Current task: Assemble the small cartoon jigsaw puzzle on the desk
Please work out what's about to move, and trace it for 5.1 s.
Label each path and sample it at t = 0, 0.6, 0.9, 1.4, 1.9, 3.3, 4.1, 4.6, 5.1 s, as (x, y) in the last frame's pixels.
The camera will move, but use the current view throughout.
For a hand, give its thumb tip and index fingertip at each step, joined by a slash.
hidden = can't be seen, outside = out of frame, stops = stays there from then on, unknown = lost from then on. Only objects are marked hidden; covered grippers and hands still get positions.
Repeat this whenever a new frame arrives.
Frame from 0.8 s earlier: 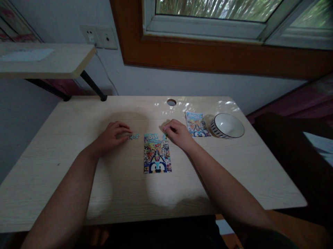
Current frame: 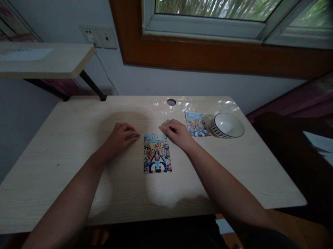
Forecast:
small light-blue jigsaw piece: (136, 136) (139, 138) (140, 138) (141, 139) (142, 138) (158, 136) (159, 136) stops
left hand: (137, 138)/(140, 136) (137, 138)/(139, 134) (137, 139)/(139, 137) (139, 139)/(139, 138) (138, 139)/(138, 138) (150, 145)/(156, 138) (151, 146)/(157, 139) (154, 146)/(159, 138) (154, 146)/(159, 138)
right hand: (163, 128)/(165, 132) (163, 128)/(164, 132) (163, 128)/(164, 133) (162, 129)/(164, 133) (163, 129)/(164, 133) (163, 136)/(162, 134) (162, 136)/(161, 134) (167, 131)/(164, 131) (164, 134)/(164, 134)

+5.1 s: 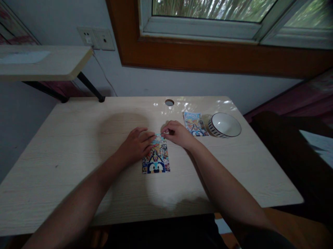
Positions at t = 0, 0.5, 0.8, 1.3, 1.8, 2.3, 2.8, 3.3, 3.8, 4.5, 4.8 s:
small light-blue jigsaw piece: hidden hidden hidden hidden hidden (130, 137) (131, 136) (132, 138) (133, 136) (141, 138) (146, 138)
left hand: (152, 146)/(157, 138) (152, 146)/(157, 138) (152, 146)/(157, 138) (152, 146)/(157, 137) (150, 143)/(155, 135) (129, 140)/(132, 134) (131, 138)/(133, 137) (133, 139)/(134, 140) (132, 139)/(133, 135) (139, 137)/(140, 129) (144, 138)/(144, 129)
right hand: (162, 134)/(162, 134) (162, 133)/(161, 134) (162, 133)/(162, 134) (160, 134)/(162, 134) (160, 131)/(163, 134) (166, 127)/(165, 128) (164, 128)/(164, 129) (164, 128)/(164, 129) (164, 128)/(164, 130) (162, 130)/(162, 132) (152, 141)/(150, 136)

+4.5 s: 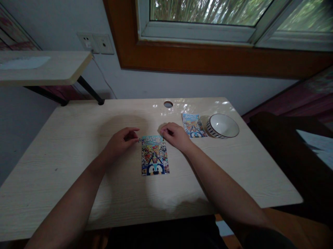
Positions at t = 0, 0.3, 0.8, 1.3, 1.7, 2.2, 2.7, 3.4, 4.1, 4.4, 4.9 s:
small light-blue jigsaw piece: (140, 140) (145, 140) (148, 141) (148, 140) (149, 139) (154, 140) stops
left hand: (138, 140)/(139, 131) (144, 140)/(143, 131) (147, 143)/(147, 133) (148, 144)/(147, 133) (145, 139)/(147, 134) (148, 146)/(152, 142) (149, 148)/(155, 142) stops
right hand: (161, 132)/(161, 134) (151, 143)/(150, 138) (151, 144)/(148, 141) (150, 145)/(148, 140) (154, 143)/(153, 137) (159, 143)/(158, 138) (159, 141)/(158, 139) (161, 140)/(160, 139) (160, 142)/(158, 139) (161, 141)/(160, 138) (162, 139)/(159, 138)

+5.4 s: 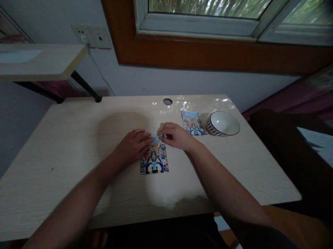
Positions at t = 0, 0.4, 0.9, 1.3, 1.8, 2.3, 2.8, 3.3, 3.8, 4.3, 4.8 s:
left hand: (148, 147)/(154, 139) (149, 148)/(154, 139) (149, 148)/(155, 140) (149, 148)/(155, 140) (148, 146)/(152, 136) (143, 143)/(146, 134) (140, 140)/(142, 132) (138, 147)/(140, 131) (138, 147)/(139, 131) (141, 176)/(144, 144) (144, 175)/(145, 142)
right hand: (160, 138)/(158, 137) (160, 138)/(158, 138) (159, 137)/(159, 137) (159, 136)/(160, 136) (158, 134)/(162, 135) (165, 133)/(164, 133) (165, 140)/(163, 132) (166, 151)/(160, 129) (167, 166)/(162, 132) (167, 174)/(163, 135) (167, 173)/(164, 136)

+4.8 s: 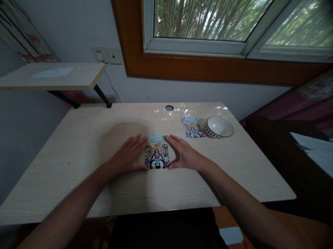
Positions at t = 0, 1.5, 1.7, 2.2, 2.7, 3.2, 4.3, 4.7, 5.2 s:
left hand: (148, 171)/(149, 142) (158, 164)/(159, 145) (158, 161)/(157, 142) (151, 155)/(152, 138) (152, 154)/(152, 138) (150, 147)/(149, 134) (142, 139)/(144, 132) (141, 137)/(143, 132) (141, 136)/(143, 133)
right hand: (169, 171)/(167, 137) (170, 169)/(163, 147) (170, 169)/(163, 147) (169, 167)/(162, 148) (169, 167)/(162, 154) (168, 164)/(162, 148) (169, 161)/(165, 146) (169, 161)/(164, 148) (168, 162)/(164, 144)

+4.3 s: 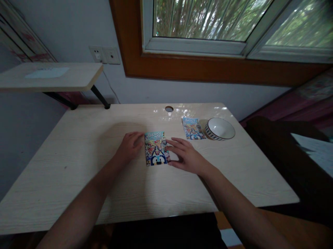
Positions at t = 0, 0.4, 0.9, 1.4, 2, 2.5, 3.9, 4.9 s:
left hand: (142, 142)/(144, 134) (141, 140)/(143, 134) (141, 139)/(143, 135) (143, 140)/(143, 133) (144, 142)/(145, 134) (149, 146)/(150, 136) (146, 161)/(148, 139) (148, 164)/(149, 140)

